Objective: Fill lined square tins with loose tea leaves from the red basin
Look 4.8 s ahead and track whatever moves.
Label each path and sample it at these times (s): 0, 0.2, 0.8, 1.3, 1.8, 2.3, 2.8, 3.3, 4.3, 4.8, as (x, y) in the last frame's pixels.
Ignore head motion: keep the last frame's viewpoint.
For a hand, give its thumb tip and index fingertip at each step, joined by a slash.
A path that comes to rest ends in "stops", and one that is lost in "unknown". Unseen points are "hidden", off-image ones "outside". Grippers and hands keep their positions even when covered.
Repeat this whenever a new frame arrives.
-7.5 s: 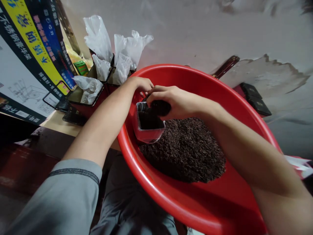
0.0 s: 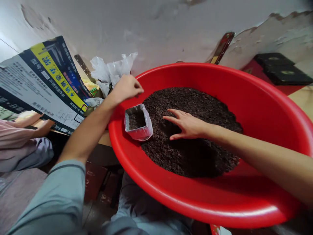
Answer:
handful of dark tea leaves: hidden hidden hidden (163, 107) (132, 103) (131, 103) (129, 106) hidden hidden hidden
left hand: (142, 91)/(142, 93) (138, 78)/(140, 81) (138, 84)/(141, 85) (138, 84)/(140, 83) (137, 83)/(140, 83) (138, 83)/(141, 83) (137, 83)/(141, 83) (136, 84)/(139, 84) (136, 116)/(140, 106) (137, 122)/(142, 105)
right hand: (168, 137)/(162, 117) (165, 146)/(151, 123) (166, 134)/(157, 128) (155, 115)/(154, 101) (124, 112)/(129, 94) (123, 109)/(130, 98) (121, 110)/(122, 103) (127, 109)/(128, 98) (184, 142)/(175, 124) (187, 146)/(173, 128)

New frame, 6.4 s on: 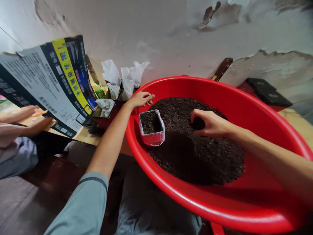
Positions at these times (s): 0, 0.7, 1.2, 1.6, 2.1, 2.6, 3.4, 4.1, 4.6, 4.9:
left hand: (155, 97)/(153, 101) (150, 104)/(155, 102) (157, 115)/(157, 105) (158, 146)/(158, 124) (163, 143)/(157, 113) (153, 145)/(156, 128) (155, 135)/(153, 132) (164, 107)/(156, 115) (152, 102)/(150, 110) (147, 99)/(149, 107)
right hand: (194, 131)/(193, 124) (146, 131)/(146, 125) (173, 123)/(168, 117) (183, 136)/(184, 125) (182, 136)/(180, 127) (180, 137)/(179, 128) (181, 137)/(181, 127) (182, 146)/(175, 134) (176, 122)/(172, 118) (148, 120)/(145, 115)

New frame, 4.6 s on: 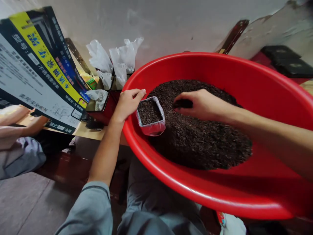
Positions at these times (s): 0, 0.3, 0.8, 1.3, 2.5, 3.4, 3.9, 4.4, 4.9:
left hand: (148, 88)/(146, 98) (141, 85)/(145, 95) (138, 84)/(144, 92) (143, 86)/(146, 88) (166, 107)/(155, 96) (128, 88)/(136, 83) (128, 87)/(137, 83) (155, 121)/(157, 117) (156, 130)/(156, 115)
right hand: (176, 109)/(171, 105) (145, 109)/(142, 103) (137, 101)/(140, 100) (155, 89)/(151, 90) (193, 130)/(190, 129) (150, 104)/(143, 105) (149, 105)/(144, 111) (187, 122)/(182, 115) (198, 128)/(195, 130)

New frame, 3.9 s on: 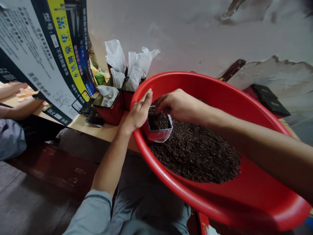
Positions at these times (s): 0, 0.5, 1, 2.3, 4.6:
plastic-lined square red tin: (158, 125) (161, 124) (161, 123) (159, 124) (163, 129)
left hand: (151, 90)/(154, 87) (166, 127)/(166, 124) (165, 136)/(165, 121) (151, 131)/(153, 111) (154, 125)/(154, 97)
right hand: (163, 110)/(156, 115) (190, 133)/(185, 126) (197, 141)/(194, 142) (170, 116)/(156, 117) unknown

